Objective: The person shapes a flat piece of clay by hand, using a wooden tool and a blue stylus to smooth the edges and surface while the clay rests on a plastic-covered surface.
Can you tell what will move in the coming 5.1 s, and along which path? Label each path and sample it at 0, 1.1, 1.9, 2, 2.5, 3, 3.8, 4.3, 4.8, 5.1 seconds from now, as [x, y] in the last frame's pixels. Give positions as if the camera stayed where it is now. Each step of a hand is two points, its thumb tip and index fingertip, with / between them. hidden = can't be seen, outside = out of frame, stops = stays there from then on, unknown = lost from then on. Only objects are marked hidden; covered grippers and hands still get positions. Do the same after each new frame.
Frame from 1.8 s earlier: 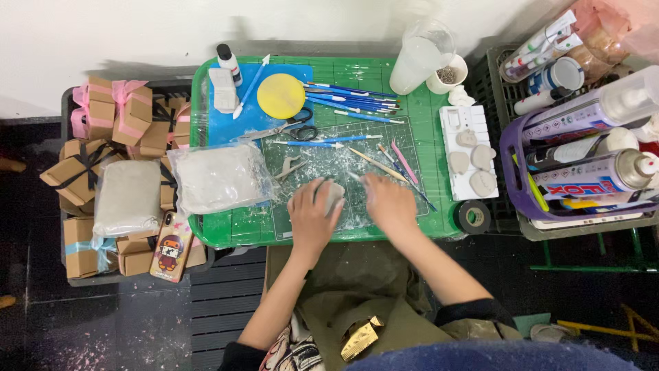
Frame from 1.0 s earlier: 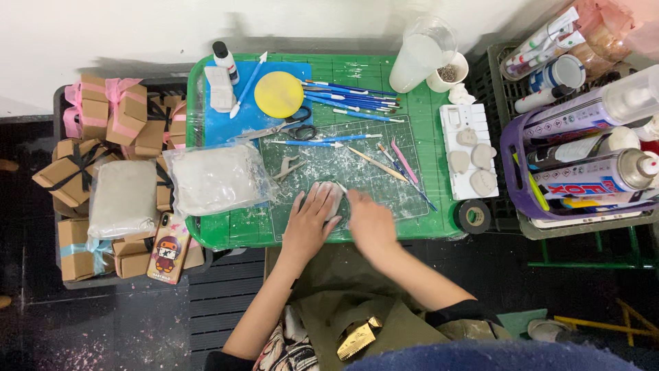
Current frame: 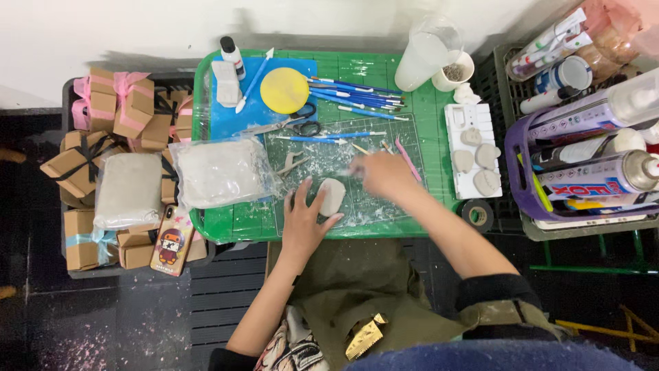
blue stylus with white tips: [375, 174] [363, 214] [378, 205] [376, 206] [377, 202] [348, 229] [359, 225] [360, 218] [372, 188] [371, 189]
left hand: [341, 215]/[325, 185] [336, 227]/[330, 175] [335, 225]/[327, 184] [343, 220]/[328, 186] [350, 216]/[339, 189] [337, 212]/[340, 189] [339, 216]/[342, 188] [344, 210]/[342, 183] [334, 225]/[334, 174] [339, 196]/[337, 180]
right hand: [363, 174]/[355, 172] [354, 208]/[360, 202] [368, 199]/[376, 195] [364, 199]/[371, 193] [369, 198]/[376, 190] [342, 214]/[353, 213] [349, 211]/[356, 210] [349, 207]/[355, 208] [363, 186]/[364, 168] [364, 193]/[363, 175]

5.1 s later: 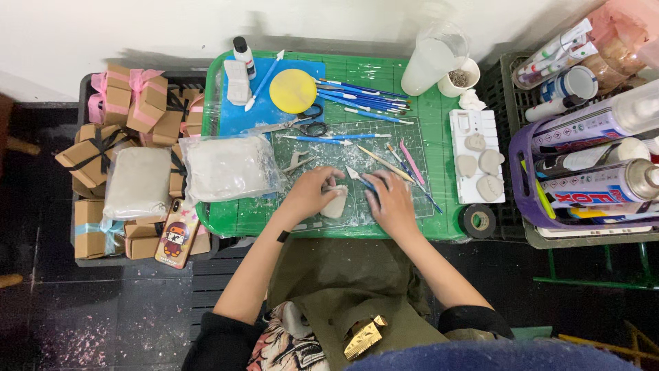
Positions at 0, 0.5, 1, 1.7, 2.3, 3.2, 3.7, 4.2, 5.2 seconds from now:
blue stylus with white tips: [374, 190] [380, 180] [380, 180] [383, 183] [385, 172] stops
wooden sculpting tool: [384, 163] [384, 163] [384, 163] [384, 163] [384, 165] [338, 204] [345, 212] [342, 198] [343, 178]
left hand: [342, 195]/[340, 179] [322, 189]/[318, 183] [324, 211]/[316, 190] [308, 201]/[313, 188] [305, 198]/[310, 186] [319, 229]/[319, 204] [322, 240]/[316, 216] [338, 236]/[318, 201] [337, 212]/[316, 179]
right hand: [366, 194]/[366, 176] [356, 197]/[350, 181] [349, 198]/[352, 178] [384, 186]/[383, 178] [384, 169]/[385, 164] [356, 221]/[345, 200] [371, 216]/[371, 199] [361, 203]/[358, 191] [367, 180]/[364, 167]

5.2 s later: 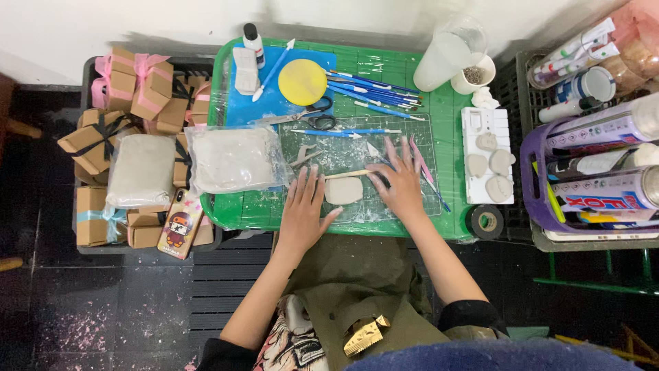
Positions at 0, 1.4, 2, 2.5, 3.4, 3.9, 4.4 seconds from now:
blue stylus with white tips: [392, 168] [361, 161] [350, 164] [366, 175] [379, 200] [398, 208] [378, 212]
wooden sculpting tool: [347, 174] [345, 159] [352, 152] stops
left hand: [340, 210]/[320, 176] [339, 209]/[316, 181] [340, 212]/[315, 178] [338, 210]/[319, 181] [339, 205]/[321, 174] [351, 206]/[341, 176] [358, 200]/[353, 175]
right hand: [372, 178]/[369, 164] [350, 166]/[352, 167] [339, 181]/[335, 179] [353, 177]/[351, 175] [380, 201]/[374, 189] [388, 203]/[393, 199] [372, 205]/[380, 194]

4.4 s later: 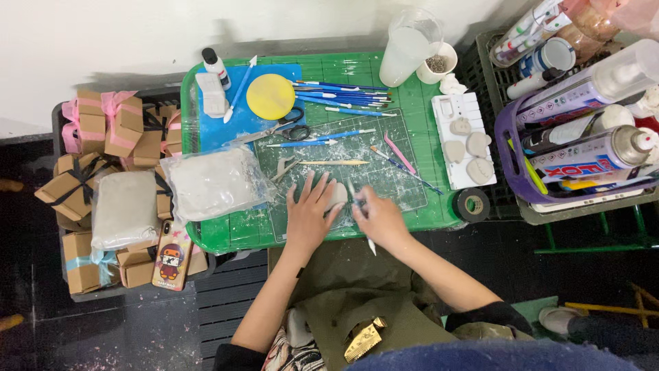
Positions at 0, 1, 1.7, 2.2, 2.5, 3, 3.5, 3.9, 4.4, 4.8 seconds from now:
blue stylus with white tips: [362, 215] [372, 184] [354, 226] [345, 230] [348, 234] [394, 198] [369, 189] [351, 180] [357, 175] [355, 191]
left hand: [341, 206]/[332, 182] [341, 203]/[318, 175] [336, 211]/[332, 189] [335, 210]/[334, 194] [335, 209]/[333, 194] [335, 206]/[330, 193] [331, 200]/[329, 195] [331, 202]/[330, 194] [330, 207]/[328, 196] [324, 197]/[328, 193]
right hand: [356, 209]/[362, 196] [354, 188]/[354, 180] [347, 218]/[352, 210] [339, 220]/[346, 211] [344, 220]/[351, 214] [382, 200]/[379, 192] [363, 197]/[355, 199] [355, 189]/[350, 193] [361, 188]/[354, 192] [348, 203]/[343, 200]

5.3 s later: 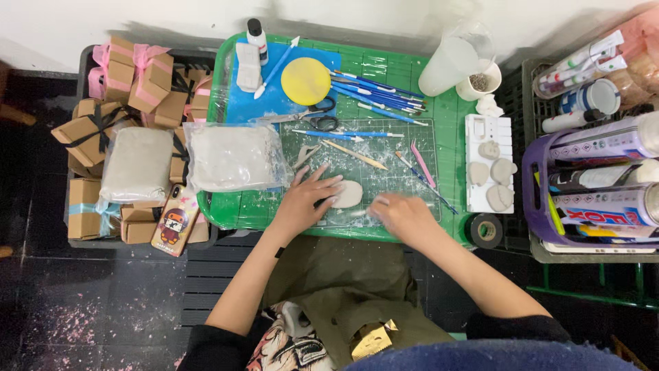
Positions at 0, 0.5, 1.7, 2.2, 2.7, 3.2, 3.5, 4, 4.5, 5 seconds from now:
blue stylus with white tips: [386, 211] [377, 216] [420, 188] [405, 189] [406, 195] [387, 198] [381, 196] [396, 188] [370, 170] [351, 161]
left hand: [333, 201]/[342, 190] [335, 204]/[341, 193] [338, 230]/[338, 198] [332, 216]/[324, 188] [345, 226]/[327, 196] [368, 193]/[367, 177] [339, 179]/[348, 174] [300, 187]/[300, 176] [327, 209]/[320, 202] [326, 209]/[312, 199]
right hand: [377, 212]/[373, 208] [370, 218]/[364, 214] [406, 197]/[407, 192] [381, 186]/[386, 178] [376, 186]/[379, 182] [362, 199]/[364, 198] [361, 195]/[360, 184] [379, 184]/[379, 178] [353, 178]/[351, 176] [337, 182]/[337, 179]

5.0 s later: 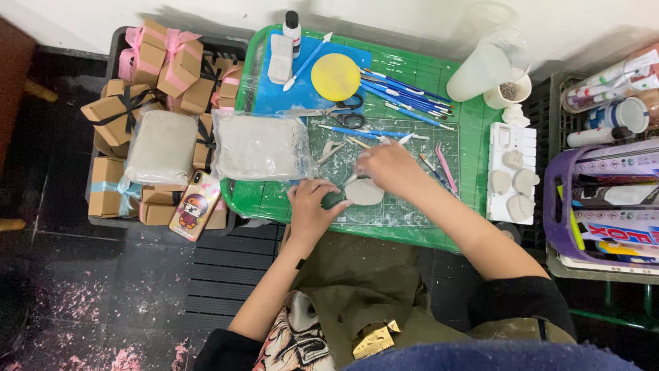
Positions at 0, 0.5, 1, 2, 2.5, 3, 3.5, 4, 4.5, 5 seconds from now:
blue stylus with white tips: [378, 160] [350, 153] [342, 165] [382, 226] [439, 193] [382, 230] [383, 220] [383, 225] [427, 210] [416, 206]
left hand: [349, 205]/[336, 194] [349, 209]/[333, 192] [349, 211]/[334, 189] [348, 216]/[348, 184] [347, 216]/[349, 186] [349, 215]/[350, 185] [347, 215]/[357, 193] [347, 215]/[355, 194] [348, 216]/[357, 198] [362, 226]/[360, 201]
right hand: [362, 179]/[362, 176] [351, 181]/[353, 186] [349, 190]/[351, 190] [370, 222]/[369, 214] [427, 191]/[422, 190] [371, 222]/[378, 220] [367, 211]/[373, 209] [371, 214]/[376, 210] [412, 202]/[420, 201] [402, 208]/[403, 204]

